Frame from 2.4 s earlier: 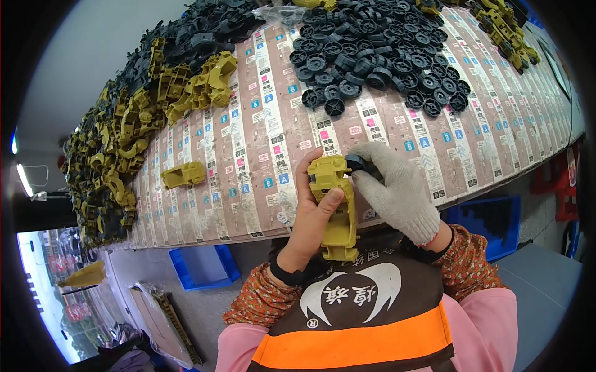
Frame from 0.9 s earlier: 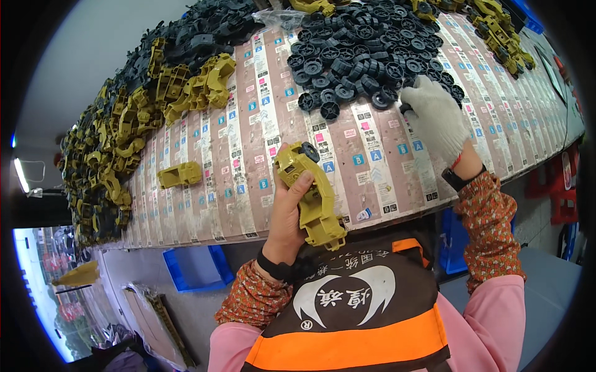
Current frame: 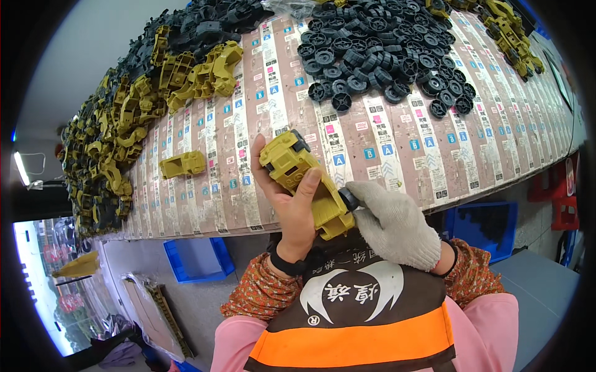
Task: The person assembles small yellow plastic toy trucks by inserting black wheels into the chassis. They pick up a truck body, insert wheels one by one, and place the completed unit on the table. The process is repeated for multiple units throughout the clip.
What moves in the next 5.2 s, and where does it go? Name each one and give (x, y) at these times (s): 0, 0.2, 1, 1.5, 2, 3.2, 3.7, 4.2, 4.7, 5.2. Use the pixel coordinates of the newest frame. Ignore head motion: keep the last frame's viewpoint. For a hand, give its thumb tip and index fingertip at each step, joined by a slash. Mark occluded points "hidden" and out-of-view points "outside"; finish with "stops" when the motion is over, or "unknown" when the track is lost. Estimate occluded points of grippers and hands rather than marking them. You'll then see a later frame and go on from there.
yellow toy truck chassis: (307, 184) (316, 187) (352, 41) outside hidden hidden hidden hidden hidden hidden
yellow toy truck chassis: (183, 165) (183, 165) (183, 165) (183, 165) (187, 165) (296, 191) (314, 196) (334, 214) (334, 211) (342, 211)
black toy wheel: (300, 140) (315, 140) (319, 14) hidden hidden hidden hidden hidden hidden hidden
black toy wheel: (348, 198) (353, 205) (348, 63) hidden hidden hidden hidden hidden hidden hidden
black toy wheel: hidden hidden hidden hidden hidden (343, 137) (353, 159) (346, 163) (343, 167) (349, 170)
left hand: (318, 169)/(261, 140) (332, 177)/(269, 137) (269, 153)/(245, 129) (205, 177)/(198, 167) (184, 164)/(171, 146) (272, 165)/(303, 151) (300, 181)/(309, 157) (327, 187)/(322, 164) (328, 188)/(322, 167) (351, 206)/(332, 167)
right hand: (361, 209)/(353, 190) (361, 218)/(355, 198) (371, 57)/(372, 63) outside (433, 105)/(424, 90) (351, 141)/(348, 131) (361, 163)/(354, 149) (351, 170)/(348, 156) (352, 179)/(348, 161) (365, 189)/(354, 172)

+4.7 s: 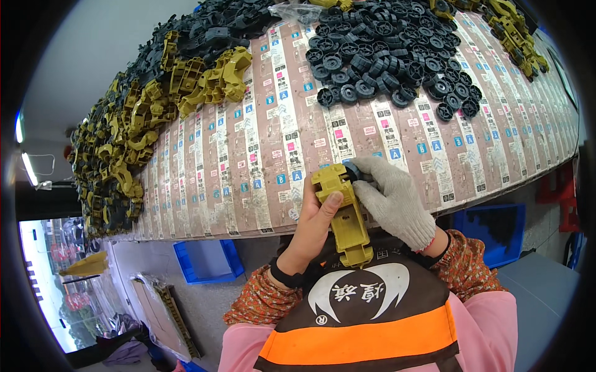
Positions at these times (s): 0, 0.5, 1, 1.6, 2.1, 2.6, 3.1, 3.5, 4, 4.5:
yellow toy truck chassis: (343, 214) (351, 214) (351, 211) (317, 188) (317, 186) (331, 190) (358, 190) (362, 162) (316, 182) (327, 188)
black toy wheel: (351, 171) (358, 174) (364, 177) (309, 142) (309, 142) (337, 150) hidden hidden hidden hidden
black toy wheel: (444, 112) (444, 112) (445, 111) (412, 149) (358, 199) hidden hidden hidden hidden hidden
black toy wheel: hidden hidden hidden hidden hidden hidden hidden (455, 100) (450, 97) (448, 110)
left hand: (336, 192)/(331, 171) (359, 209)/(341, 171) (346, 198)/(344, 174) (309, 169)/(318, 163) (318, 169)/(316, 158) (357, 197)/(319, 163) (366, 206)/(360, 165) (318, 182)/(319, 136) (306, 160)/(316, 147) (322, 167)/(320, 151)
right hand: (360, 182)/(356, 165) (373, 192)/(362, 176) (454, 111)/(447, 99) (416, 155)/(418, 143) (366, 210)/(360, 185) (368, 226)/(362, 201) (386, 193)/(376, 149) (395, 191)/(399, 173) (450, 106)/(451, 99) (449, 114)/(446, 100)

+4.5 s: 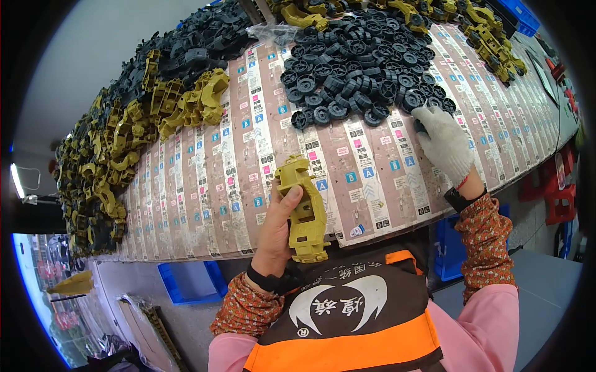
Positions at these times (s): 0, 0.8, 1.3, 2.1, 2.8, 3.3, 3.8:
yellow toy truck chassis: (303, 209) (325, 217) (339, 219) (301, 219) (301, 216) (294, 209) (287, 208)
black toy wheel: (421, 125) (345, 188) (330, 188) (308, 187) (306, 180) (288, 172) (282, 174)
black toy wheel: hidden hidden hidden (402, 137) (390, 153) (339, 226) (335, 226)
left hand: (297, 189)/(295, 173) (339, 214)/(309, 171) (353, 233)/(328, 183) (308, 204)/(285, 179) (292, 195)/(295, 183) (277, 189)/(286, 179) (293, 205)/(240, 180)
right hand: (422, 129)/(419, 115) (354, 193)/(346, 175) (362, 214)/(352, 192) (403, 129)/(402, 122) (395, 163)/(387, 142) (351, 234)/(334, 213) (350, 248)/(336, 219)

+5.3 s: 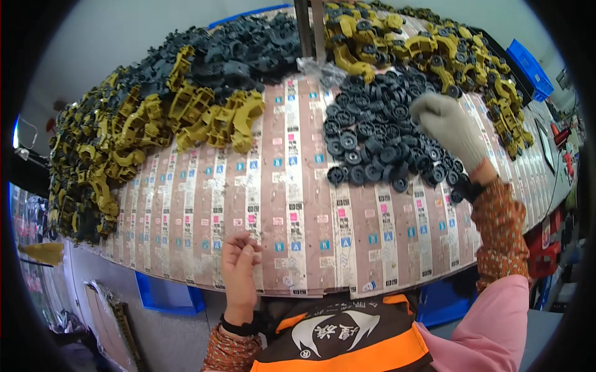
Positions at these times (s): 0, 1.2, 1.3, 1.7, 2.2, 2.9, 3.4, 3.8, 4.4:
yellow toy truck chassis: (247, 121) (247, 121) (247, 121) (284, 131) (302, 114) (285, 163) (297, 187) (348, 268) (353, 275)
bunch of yellow truck chassis: (208, 128) (208, 128) (213, 120) (238, 153) (235, 136) (228, 155) stops
black toy wheel: (457, 194) (457, 194) (457, 194) (457, 194) (457, 194) (457, 192) (434, 223) (376, 230) (372, 247)
left hand: (249, 247)/(246, 234) (209, 111)/(192, 90) (216, 113)/(200, 93) (230, 158)/(224, 127) (313, 127)/(302, 97) (280, 175)/(278, 147) (286, 180)/(288, 148) (344, 253)/(340, 222) (357, 265)/(343, 236)
right hand: (425, 115)/(416, 113) (425, 293)/(419, 287) (423, 295)/(416, 288) (415, 285)/(414, 280) (432, 268)/(434, 262) (459, 195)/(460, 185) (434, 227)/(436, 214) (381, 239)/(380, 221) (379, 260)/(379, 238)

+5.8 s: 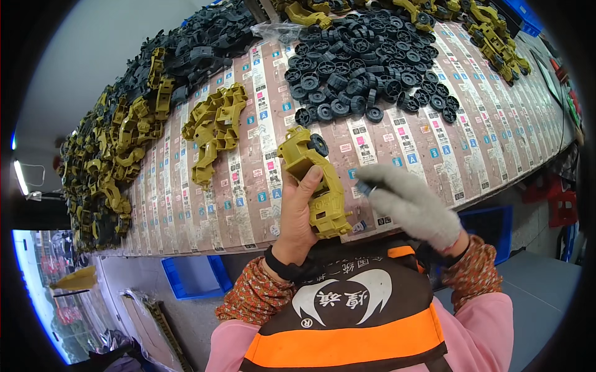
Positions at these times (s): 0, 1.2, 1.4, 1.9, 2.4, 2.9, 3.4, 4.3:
yellow toy truck chassis: (317, 184) (319, 186) (330, 198) (339, 185) (290, 184) (305, 196) (304, 205) (306, 211)
black toy wheel: hidden hidden hidden hidden hidden (372, 140) (356, 157) (356, 157)
black toy wheel: hidden hidden hidden hidden hidden (385, 128) (373, 149) (373, 149)
left hand: (316, 170)/(313, 154) (330, 185)/(310, 151) (341, 202)/(335, 167) (281, 179)/(309, 154) (273, 167)/(292, 160) (290, 179)/(303, 174) (293, 189)/(305, 178) (298, 197)/(302, 182)
right hand: (376, 195)/(365, 172) (370, 206)/(370, 181) (383, 186)/(387, 143) (375, 188)/(368, 182) (428, 104)/(434, 90) (397, 140)/(395, 126) (391, 151)/(388, 140) (400, 169)/(400, 157)

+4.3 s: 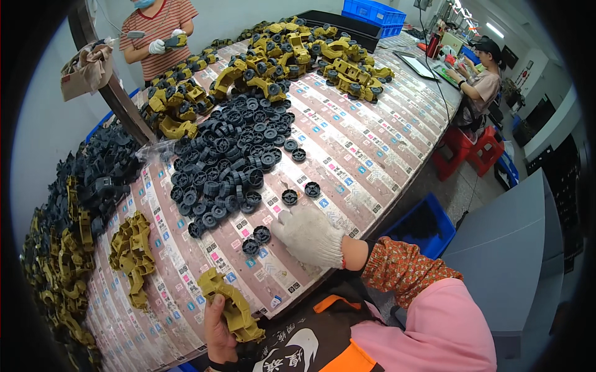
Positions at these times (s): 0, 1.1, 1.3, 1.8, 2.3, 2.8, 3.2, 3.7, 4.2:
yellow toy truck chassis: (231, 305) (246, 306) (249, 305) (253, 302) (266, 299) (233, 296) (229, 294) (227, 292) (236, 303)
black toy wheel: hidden hidden hidden (231, 286) (250, 283) hidden hidden hidden hidden
black toy wheel: hidden (255, 278) (253, 271) (258, 273) (239, 267) (220, 260) (212, 260) (213, 259) (228, 276)
black toy wheel: hidden (298, 221) (298, 221) (298, 221) (298, 221) (289, 234) (257, 297) (259, 297) hidden
left hand: (218, 296)/(218, 282) (233, 292)/(234, 276) (243, 294)/(234, 274) (264, 299)/(227, 268) (278, 302)/(247, 266) (208, 278)/(226, 271) (206, 282)/(218, 272) (214, 283)/(208, 269) (246, 306)/(189, 280)
right hand: (291, 239)/(287, 229) (268, 280)/(250, 263) (261, 275)/(248, 256) (268, 281)/(257, 263) (287, 270)/(277, 266) (298, 237)/(288, 223) (270, 300)/(257, 286) (272, 300)/(259, 284) (276, 314)/(264, 294)

